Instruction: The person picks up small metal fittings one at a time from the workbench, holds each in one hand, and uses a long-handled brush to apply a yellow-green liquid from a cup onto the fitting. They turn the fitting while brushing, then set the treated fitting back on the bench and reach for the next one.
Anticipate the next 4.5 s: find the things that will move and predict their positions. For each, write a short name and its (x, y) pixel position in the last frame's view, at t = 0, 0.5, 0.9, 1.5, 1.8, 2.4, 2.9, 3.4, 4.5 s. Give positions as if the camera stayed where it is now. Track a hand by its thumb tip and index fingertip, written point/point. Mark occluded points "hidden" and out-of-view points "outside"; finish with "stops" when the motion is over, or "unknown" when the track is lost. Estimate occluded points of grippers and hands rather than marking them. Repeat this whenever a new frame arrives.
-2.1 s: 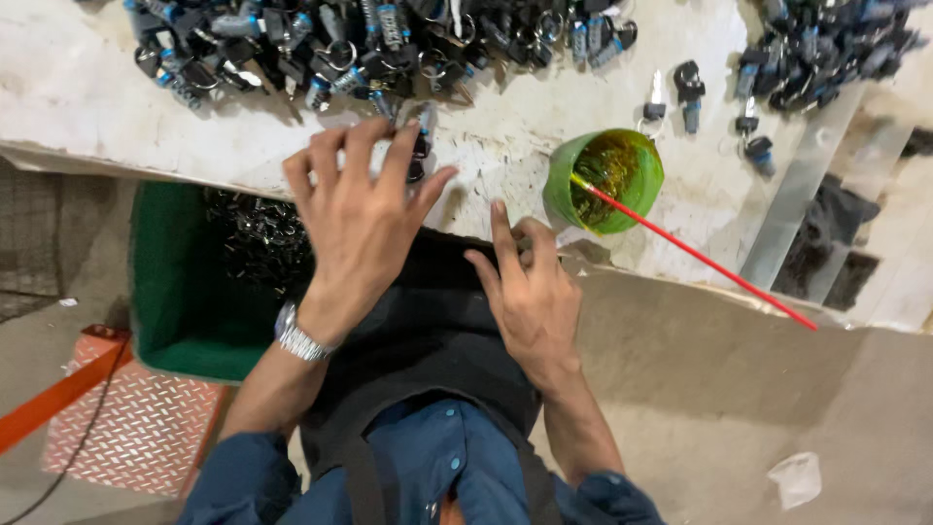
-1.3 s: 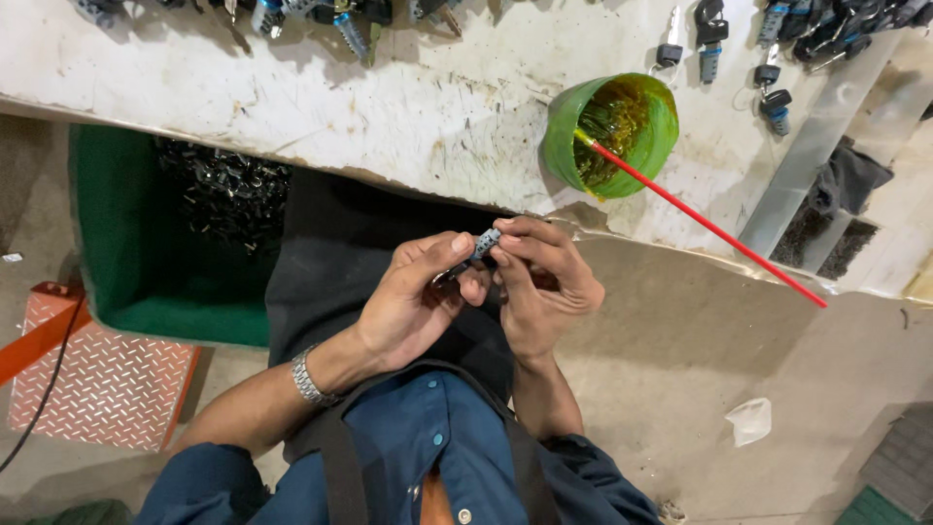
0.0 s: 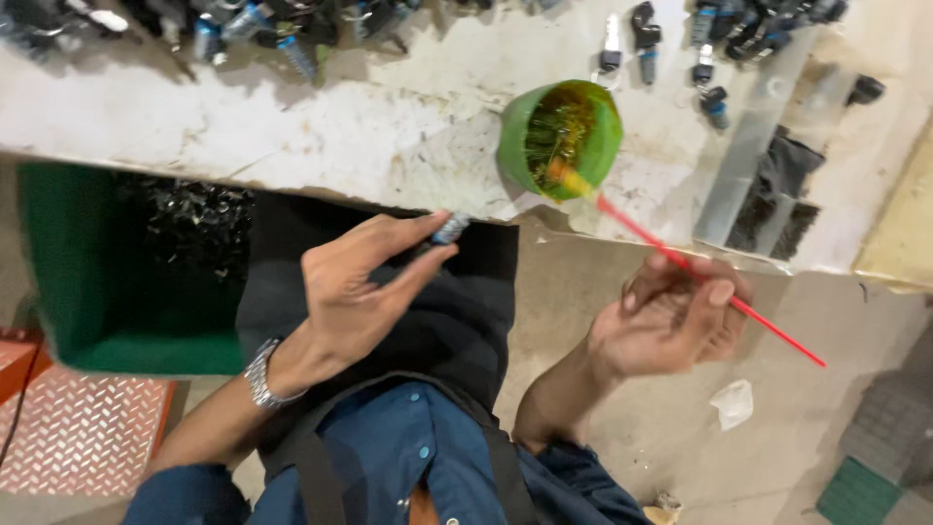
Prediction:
red long-handled brush: (688, 267) (682, 259) (650, 218) (650, 218) (650, 218) (650, 218) (650, 218) (650, 218) (678, 266)
lock cylinder with keys: (449, 230) (421, 232) hidden hidden hidden hidden hidden hidden hidden
lock cylinder with keys: hidden hidden hidden (294, 50) (391, 202) (403, 205) (407, 219) (448, 253) (433, 230)
left hand: (444, 250)/(440, 210) (416, 252)/(404, 221) (275, 108)/(296, 76) (335, 81)/(279, 39) (412, 213)/(382, 176) (404, 223)/(387, 185) (412, 234)/(395, 199) (450, 271)/(435, 242) (431, 247)/(416, 215)
right hand: (728, 289)/(691, 269) (716, 278)/(683, 252) (496, 229)/(496, 218) (452, 212)/(458, 202) (444, 185)/(451, 178) (430, 227)/(443, 188) (441, 224)/(450, 198) (471, 248)/(478, 238) (719, 293)/(693, 264)

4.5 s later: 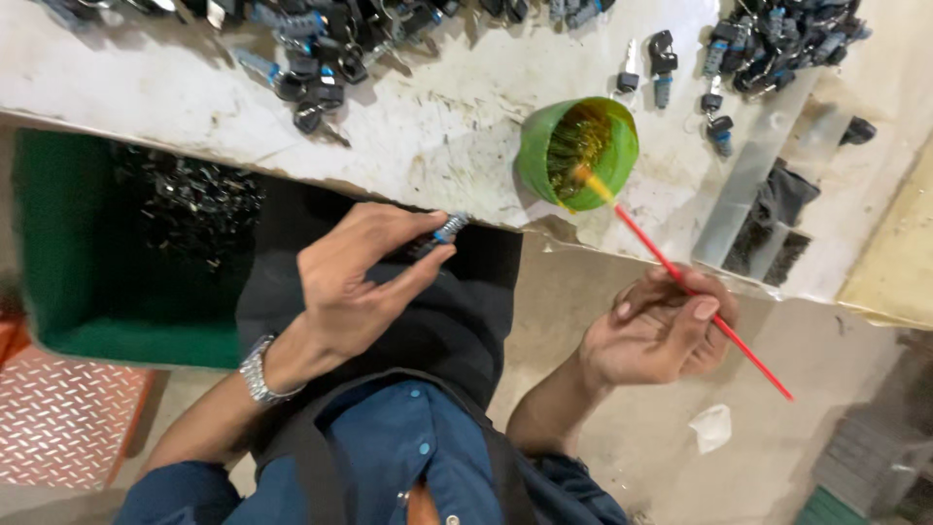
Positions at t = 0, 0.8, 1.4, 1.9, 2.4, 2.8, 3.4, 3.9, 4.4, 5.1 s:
red long-handled brush: (682, 281) (660, 239) (658, 236) (658, 236) (658, 236) (658, 236) (698, 266) (619, 274) (647, 248) (653, 248)
lock cylinder with keys: (261, 67) (261, 67) (252, 102) (416, 238) (449, 254) (460, 262) (446, 260) (464, 235) (270, 207) hidden
left hand: (443, 247)/(433, 214) (283, 204)/(271, 178) (261, 125)/(233, 104) (393, 226)/(421, 199) (434, 257)/(446, 250) (446, 259)/(458, 255) (424, 239)/(446, 245) (442, 214)/(470, 227) (252, 192)/(253, 183) (285, 156)/(253, 138)
right hand: (718, 310)/(694, 281) (620, 241)/(629, 226) (449, 234)/(452, 224) (463, 256)/(468, 252) (468, 257)/(479, 254) (478, 267)/(493, 263) (720, 281)/(696, 257) (687, 310)/(649, 290) (656, 260)/(642, 237) (407, 216)/(441, 149)

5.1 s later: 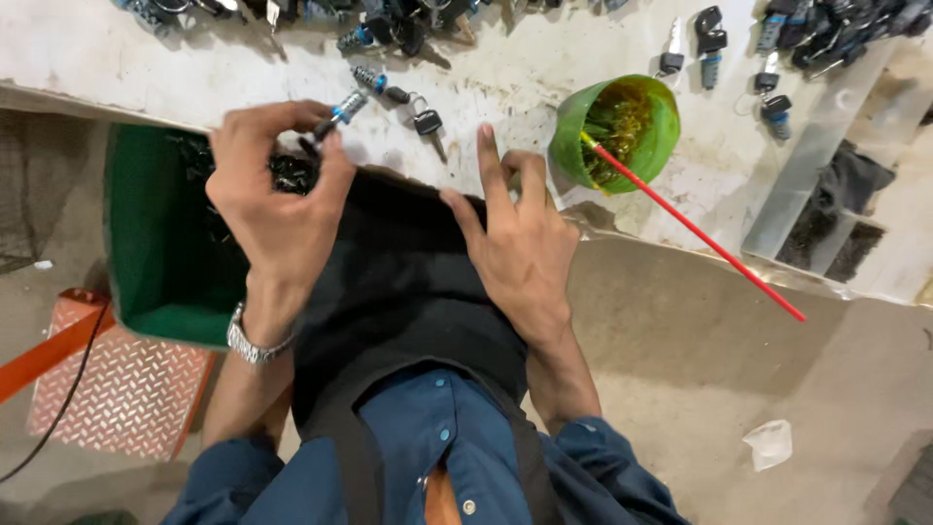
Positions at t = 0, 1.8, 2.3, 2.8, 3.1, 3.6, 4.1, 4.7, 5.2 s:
red long-handled brush: (692, 227) (692, 227) (692, 227) (692, 227) (692, 227) (662, 271) (628, 268) (684, 239) (684, 239)
lock cylinder with keys: (341, 114) hidden hidden hidden (416, 227) (474, 219) (484, 229) hidden hidden
lock cylinder with keys: (383, 88) (383, 88) (383, 88) (383, 88) (383, 88) (383, 88) (383, 88) (381, 96) (435, 207)
right hand: (444, 204)/(477, 136) (441, 228)/(444, 175) (430, 198)/(446, 168) (443, 214)/(459, 177) (550, 285)/(534, 245) (707, 283)/(672, 274) (683, 287)/(649, 272) (462, 229)/(499, 186) (514, 251)/(516, 237)

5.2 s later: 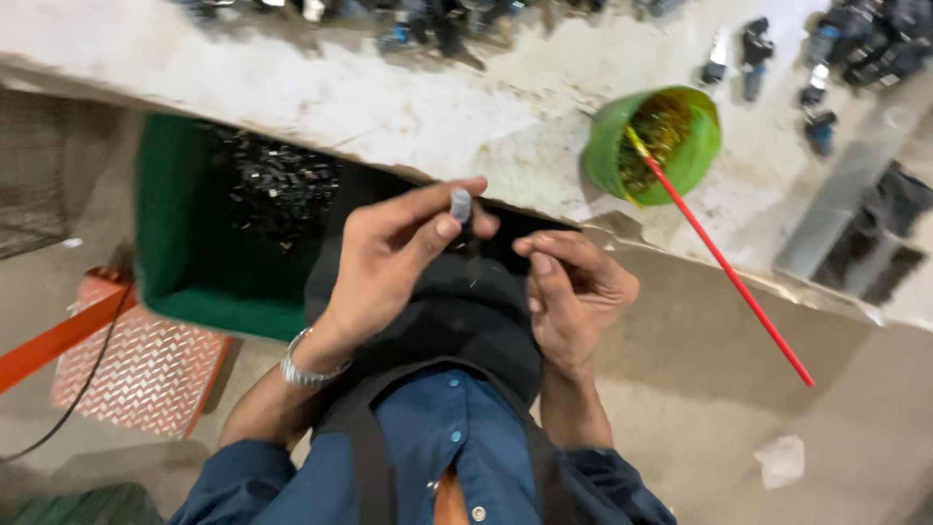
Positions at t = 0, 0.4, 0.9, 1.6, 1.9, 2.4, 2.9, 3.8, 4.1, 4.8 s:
red long-handled brush: (719, 257) (719, 257) (719, 257) (746, 275) (710, 292) (694, 292) (744, 270) (742, 247) (742, 247) (743, 266)
lock cylinder with keys: (461, 210) (504, 254) (517, 255) (520, 229) (514, 234) (517, 239) hidden hidden hidden hidden
lock cylinder with keys: hidden hidden hidden hidden hidden hidden hidden (449, 199) (510, 246) (513, 245)
left hand: (453, 232)/(470, 195) (501, 270)/(495, 237) (508, 266)/(504, 240) (510, 250)/(519, 228) (509, 247)/(501, 218) (513, 252)/(501, 223) (340, 217)/(315, 185) (446, 188)/(457, 162) (501, 267)/(502, 231) (507, 260)/(501, 230)
right hand: (536, 257)/(540, 243) (524, 252)/(534, 246) (529, 261)/(544, 258) (767, 284)/(750, 263) (762, 330)/(736, 309) (747, 325)/(714, 299) (761, 267)/(736, 256) (501, 229)/(500, 203) (530, 251)/(541, 243) (765, 278)/(737, 258)

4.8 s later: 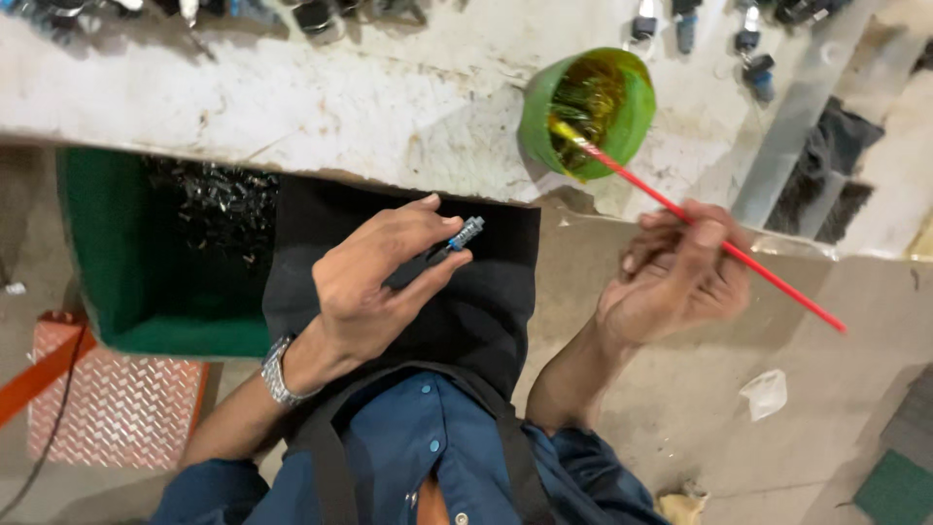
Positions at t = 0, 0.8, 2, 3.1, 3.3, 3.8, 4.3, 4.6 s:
red long-handled brush: (697, 227) (687, 202) (686, 193) (686, 193) (686, 193) (686, 193) (686, 193) (707, 217)
lock cylinder with keys: hidden hidden (315, 70) (352, 78) (372, 102) (469, 233) (473, 238) (468, 220)
left hand: (460, 253)/(446, 223) (285, 219)/(266, 193) (320, 104)/(292, 51) (350, 114)/(332, 89) (370, 132)/(357, 90) (468, 258)/(469, 207) (463, 257)/(470, 204) (466, 242)/(466, 201)
right hand: (720, 236)/(692, 218) (673, 216)/(675, 195) (462, 225)/(461, 212) (497, 201)/(498, 188) (486, 218)/(489, 208) (489, 230)/(503, 220) (546, 215)/(549, 223) (746, 240)/(720, 213)

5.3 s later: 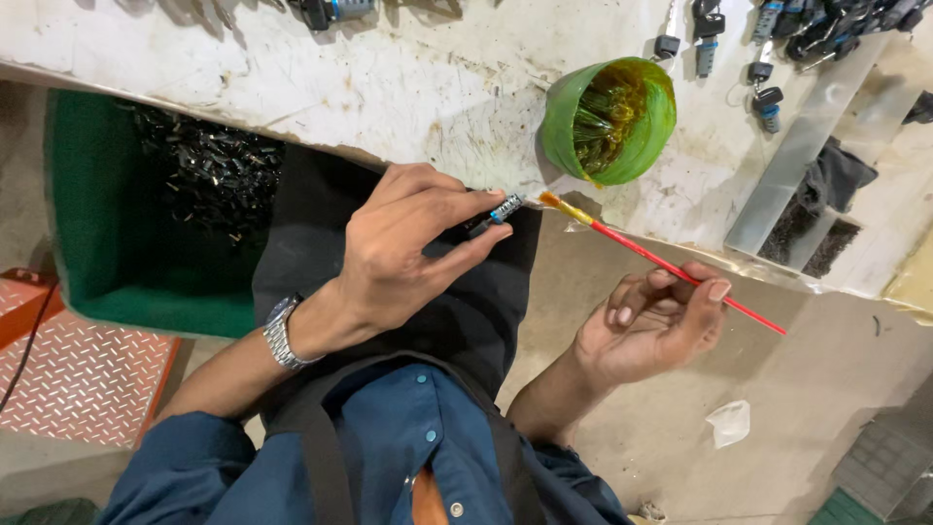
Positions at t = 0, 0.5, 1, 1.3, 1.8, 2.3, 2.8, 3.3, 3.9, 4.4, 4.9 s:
red long-handled brush: (663, 264) (705, 267) (688, 213) (688, 213) (688, 213) (688, 213) (688, 213) (688, 213) (688, 213) (684, 231) (722, 283)
lock cylinder with keys: (500, 213) (476, 211) hidden hidden hidden hidden hidden hidden hidden hidden hidden
lock cylinder with keys: (345, 7) (345, 7) (348, 7) (313, 89) (410, 194) (408, 202) (425, 185) (431, 183) (468, 215) (471, 224) (460, 205)
left hand: (498, 230)/(493, 194) (463, 224)/(452, 192) (330, 62)/(315, 5) (334, 115)/(304, 65) (428, 209)/(404, 169) (393, 179)/(413, 167) (434, 204)/(433, 156) (437, 207)/(431, 159) (454, 237)/(455, 202) (461, 243)/(461, 209) (457, 222)/(451, 184)
right hand: (732, 300)/(690, 276) (763, 309)/(725, 277) (462, 179)/(496, 129) (438, 206)/(478, 134) (489, 166)/(494, 155) (501, 179)/(496, 154) (498, 173)/(503, 162) (512, 174)/(513, 167) (492, 221)/(502, 215) (696, 232)/(668, 211) (753, 301)/(726, 274)

